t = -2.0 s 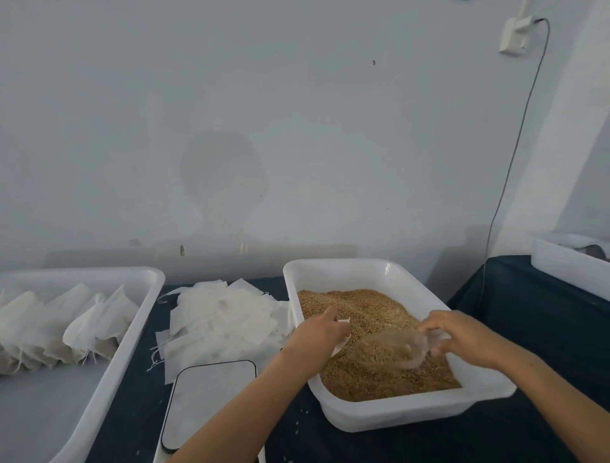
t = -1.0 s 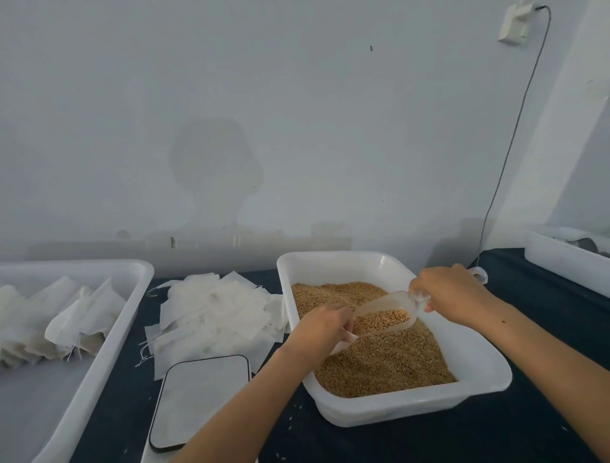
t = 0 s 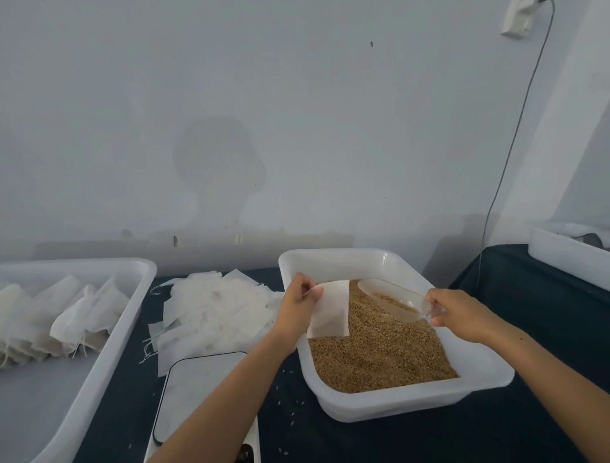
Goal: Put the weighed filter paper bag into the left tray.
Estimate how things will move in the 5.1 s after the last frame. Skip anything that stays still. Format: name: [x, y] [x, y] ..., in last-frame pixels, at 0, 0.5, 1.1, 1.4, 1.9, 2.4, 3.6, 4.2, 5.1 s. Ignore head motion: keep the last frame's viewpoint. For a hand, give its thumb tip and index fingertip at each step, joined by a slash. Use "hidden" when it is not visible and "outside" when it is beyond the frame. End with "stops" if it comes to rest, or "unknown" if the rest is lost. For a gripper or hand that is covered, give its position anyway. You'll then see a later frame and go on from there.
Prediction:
clear plastic scoop: [408, 304] [397, 317] [407, 284] [412, 281] [410, 284] [395, 284] [341, 346] stops
white filter paper bag: [330, 309] [327, 279] [329, 324] [341, 329] [349, 337] [331, 299] [207, 346] [207, 368] [205, 372]
left hand: [317, 286]/[316, 292] [304, 260]/[304, 268] [335, 295]/[330, 298] [353, 304]/[352, 306] [361, 310]/[360, 313] [327, 273]/[326, 279] [194, 343]/[174, 320] [188, 362]/[184, 346] [172, 372]/[170, 354]
right hand: [431, 317]/[427, 312] [419, 328]/[415, 325] [436, 298]/[423, 286] [446, 275]/[430, 272] [447, 266]/[420, 269] [422, 297]/[416, 298] [206, 344]/[218, 351] [220, 345]/[219, 331] [235, 343]/[236, 328]

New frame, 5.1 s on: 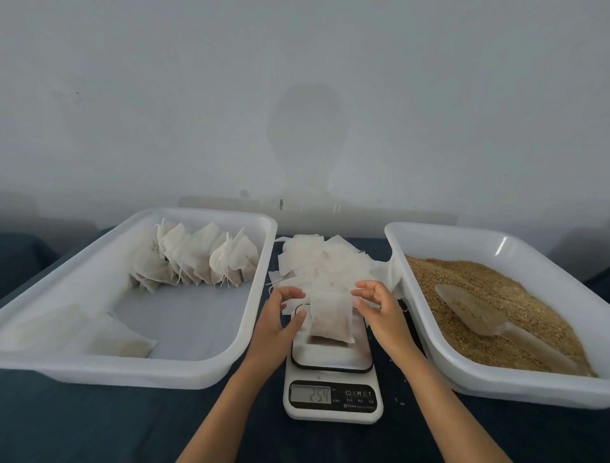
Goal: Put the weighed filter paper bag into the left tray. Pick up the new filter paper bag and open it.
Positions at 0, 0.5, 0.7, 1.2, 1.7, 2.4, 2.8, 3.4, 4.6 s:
white filter paper bag: [332, 316] [330, 313] [329, 273] [203, 290] [141, 328] [118, 333] [118, 333] [118, 333] hidden
white filter paper bag: hidden hidden hidden hidden hidden [335, 251] [332, 248] [341, 254] [477, 298]
left hand: [303, 310]/[304, 294] [331, 312]/[313, 273] [330, 284]/[321, 252] [189, 282]/[183, 284] [125, 330]/[127, 317] [222, 275]/[217, 269] [223, 273]/[220, 273] [233, 259]/[235, 259] [466, 284]/[468, 287]
right hand: [353, 298]/[354, 284] [338, 291]/[339, 280] [335, 264]/[333, 252] [284, 275]/[278, 263] [247, 290]/[239, 290] [327, 266]/[333, 255] [339, 258]/[337, 265] [333, 268]/[336, 276] [490, 293]/[493, 303]

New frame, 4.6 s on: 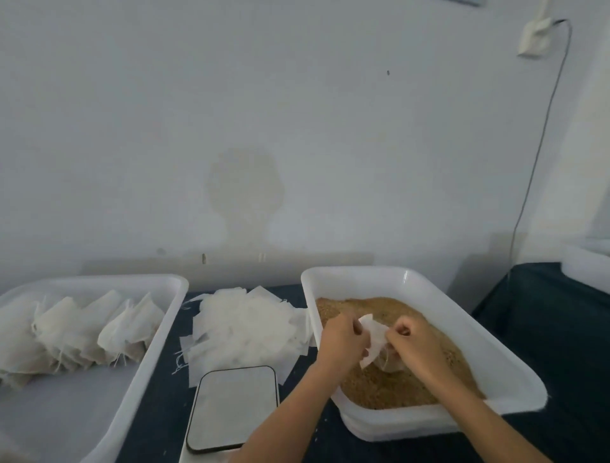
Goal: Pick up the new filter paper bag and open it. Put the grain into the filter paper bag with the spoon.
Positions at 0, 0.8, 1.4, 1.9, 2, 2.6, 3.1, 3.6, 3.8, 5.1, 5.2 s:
clear plastic scoop: [393, 361] [393, 361] [416, 343] [428, 319] [432, 319] [412, 301] [410, 368] [418, 360] [428, 323] [394, 343] [391, 350]
white filter paper bag: [374, 340] [373, 340] [359, 329] [377, 350] [378, 344] [369, 363] [363, 339] [362, 341] [363, 345] [356, 327] [356, 322]
left hand: [365, 327]/[364, 331] [374, 336]/[377, 333] [346, 345]/[365, 327] [372, 349]/[377, 346] [377, 346]/[376, 340] [377, 336]/[376, 334] [353, 330]/[363, 326] [350, 332]/[362, 327] [353, 330]/[362, 331] [337, 303]/[340, 308] [333, 299]/[338, 304]
right hand: [386, 332]/[389, 342] [410, 321]/[403, 337] [439, 348]/[442, 348] [474, 301]/[464, 305] [480, 295]/[465, 302] [453, 271]/[428, 274] [429, 351]/[426, 354] [449, 364]/[444, 355] [460, 327]/[456, 321] [418, 361]/[417, 329] [412, 368]/[414, 334]

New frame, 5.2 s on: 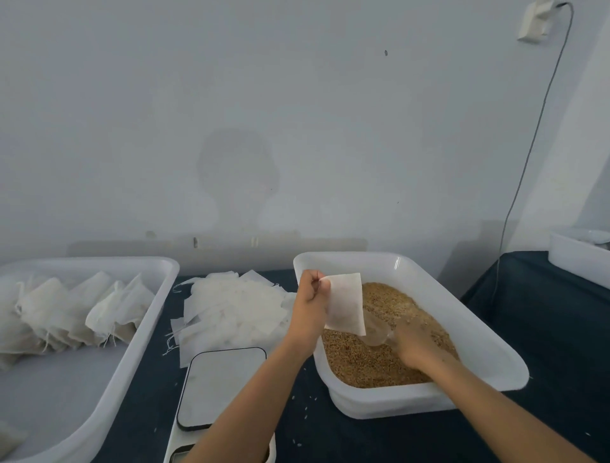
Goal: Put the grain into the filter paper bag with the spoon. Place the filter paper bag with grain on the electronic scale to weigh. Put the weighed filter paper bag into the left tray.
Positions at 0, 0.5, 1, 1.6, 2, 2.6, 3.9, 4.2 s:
white filter paper bag: [345, 304] [295, 295] [229, 348] [228, 364] [228, 364] [228, 364] [73, 324] outside
left hand: [323, 281]/[328, 286] [276, 269]/[278, 273] [225, 341]/[208, 345] [202, 342]/[190, 329] [200, 345]/[190, 332] [204, 346]/[196, 332] [76, 306]/[54, 319] outside
right hand: [399, 348]/[402, 317] [295, 284]/[294, 295] [234, 334]/[240, 346] [265, 331]/[258, 318] [272, 334]/[261, 322] [268, 335]/[259, 323] [112, 312]/[102, 298] [24, 375]/[5, 370]

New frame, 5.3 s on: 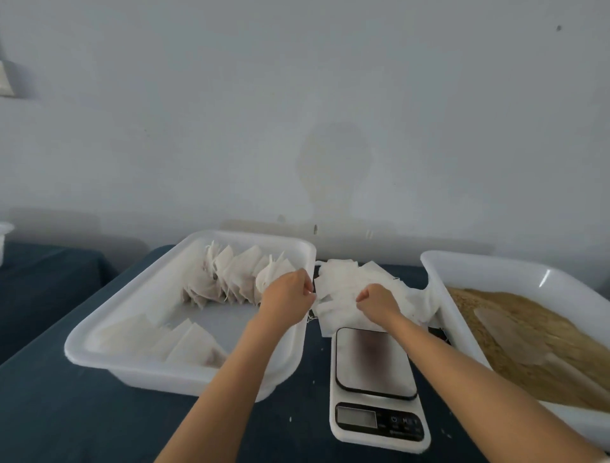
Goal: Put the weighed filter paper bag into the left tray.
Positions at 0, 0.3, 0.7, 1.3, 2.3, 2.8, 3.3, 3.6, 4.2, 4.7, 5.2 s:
white filter paper bag: [338, 310] [338, 310] [328, 320] [342, 290] [391, 251] [543, 287] [569, 337] [562, 315] [568, 341] stops
left hand: [309, 286]/[307, 282] [306, 295]/[311, 290] [310, 297]/[313, 293] [317, 296]/[320, 279] [369, 257]/[365, 259] [513, 293]/[504, 296] [551, 316]/[542, 324] [509, 304]/[506, 318] [560, 326]/[566, 336] [559, 317]/[554, 329] [550, 315]/[562, 330]
right hand: [363, 302]/[360, 305] [337, 316]/[349, 306] [324, 324]/[341, 310] [351, 277]/[350, 280] [425, 273]/[416, 272] [546, 289]/[549, 300] [541, 313]/[542, 328] [569, 306]/[552, 303] [541, 308]/[524, 324] [540, 316]/[527, 325] [541, 308]/[527, 327]

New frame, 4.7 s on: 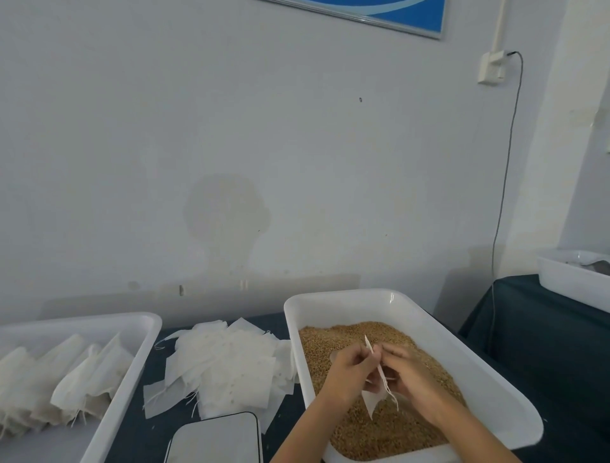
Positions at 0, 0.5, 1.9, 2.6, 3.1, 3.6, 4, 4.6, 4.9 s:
clear plastic scoop: hidden hidden [392, 370] [392, 399] [426, 355] [411, 328] [429, 363] [410, 400] [421, 356]
white filter paper bag: [376, 382] [372, 382] [351, 350] [348, 343] [367, 364] [361, 381] [357, 375] [353, 367] [354, 385]
left hand: [380, 351]/[377, 365] [374, 351]/[382, 365] [334, 335]/[337, 333] [340, 335]/[348, 333] [366, 365]/[362, 359] [373, 363]/[365, 357] [356, 349]/[355, 350] [352, 350]/[351, 352] [360, 365]/[356, 361]
right hand: [370, 352]/[362, 364] [364, 347]/[358, 368] [409, 375]/[408, 371] [407, 402]/[404, 392] [447, 360]/[450, 354] [435, 305]/[422, 306] [454, 334]/[439, 335] [434, 415]/[427, 407] [447, 366]/[440, 356]

